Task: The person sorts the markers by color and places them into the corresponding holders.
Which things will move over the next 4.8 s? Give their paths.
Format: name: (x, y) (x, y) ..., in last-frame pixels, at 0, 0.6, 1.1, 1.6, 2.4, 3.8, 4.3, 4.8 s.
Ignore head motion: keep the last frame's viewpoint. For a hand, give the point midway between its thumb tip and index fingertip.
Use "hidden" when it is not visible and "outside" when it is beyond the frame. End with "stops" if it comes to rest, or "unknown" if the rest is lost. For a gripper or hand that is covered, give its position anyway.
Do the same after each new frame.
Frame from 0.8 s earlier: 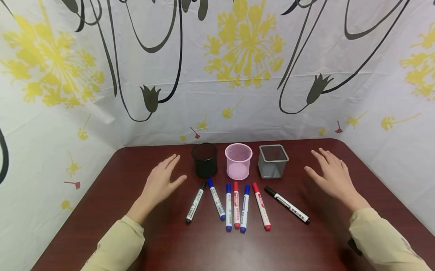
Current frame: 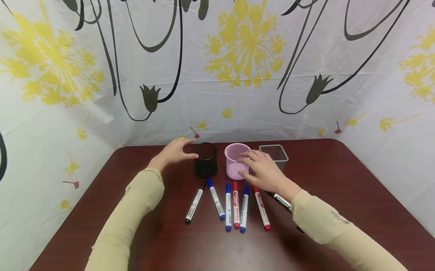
black-capped marker: (195, 202) (195, 202) (195, 202) (197, 204) (201, 204) (212, 187) (216, 167) (219, 160)
right hand: (242, 167) (203, 201) (198, 210) (200, 214) (202, 213) (213, 185) (218, 164) (221, 154)

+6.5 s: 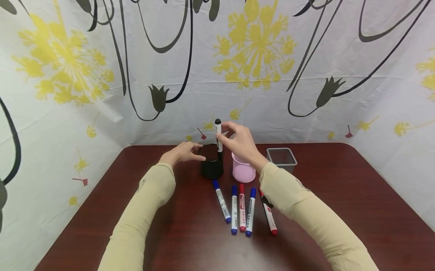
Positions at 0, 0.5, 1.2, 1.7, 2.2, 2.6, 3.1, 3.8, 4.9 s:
black-capped marker: (219, 139) (218, 133) (210, 138) (209, 153) (210, 160) (210, 160) (213, 156) stops
right hand: (221, 130) (219, 124) (211, 130) (211, 145) (213, 152) (212, 151) (222, 145) (253, 164) (302, 208)

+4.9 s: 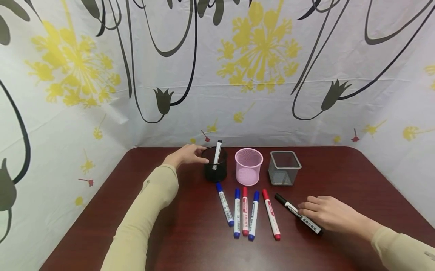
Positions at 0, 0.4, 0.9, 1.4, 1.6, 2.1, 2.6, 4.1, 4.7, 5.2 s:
black-capped marker: (298, 213) (298, 213) (294, 215) (298, 217) (300, 217) (298, 213) (294, 215) (278, 219) (271, 209) (265, 197)
right hand: (306, 213) (311, 219) (306, 228) (306, 228) (307, 227) (303, 222) (297, 222) (279, 219) (274, 209) (267, 196)

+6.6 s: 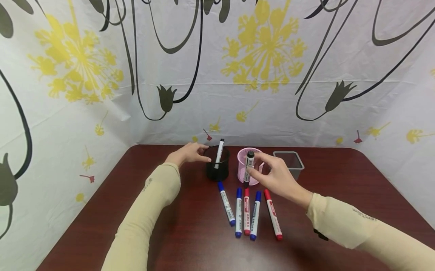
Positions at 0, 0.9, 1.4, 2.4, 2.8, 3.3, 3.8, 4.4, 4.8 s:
black-capped marker: (248, 169) (233, 154) (227, 142) (219, 132) (214, 132) (213, 137) (214, 149) (217, 158) (218, 162)
right hand: (253, 168) (236, 148) (230, 135) (222, 125) (217, 125) (215, 131) (217, 142) (219, 151) (221, 151)

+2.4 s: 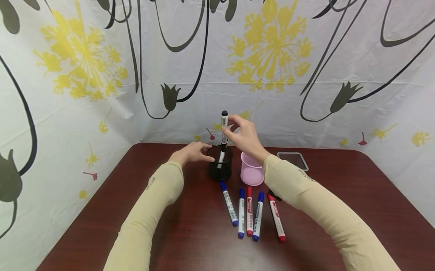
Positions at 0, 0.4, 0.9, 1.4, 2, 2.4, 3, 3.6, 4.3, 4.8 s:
black-capped marker: (224, 132) (219, 132) (217, 137) (218, 149) (220, 158) (222, 162) (219, 156) stops
left hand: (217, 153) (217, 153) (217, 153) (217, 153) (217, 153) (217, 153) (217, 153) (217, 153) (216, 151) (226, 157)
right hand: (226, 124) (221, 125) (219, 131) (221, 142) (222, 151) (224, 151) (237, 144) (263, 146) (269, 152) (265, 156)

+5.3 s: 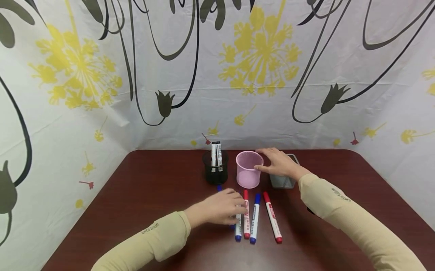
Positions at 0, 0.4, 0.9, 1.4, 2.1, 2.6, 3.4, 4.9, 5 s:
red-capped marker: (247, 214) (247, 214) (247, 214) (249, 213) (249, 216) (253, 218) (252, 214) (246, 160) (246, 157)
left hand: (247, 217) (247, 225) (250, 223) (253, 223) (256, 225) (260, 223) (267, 218) (253, 153) (253, 150)

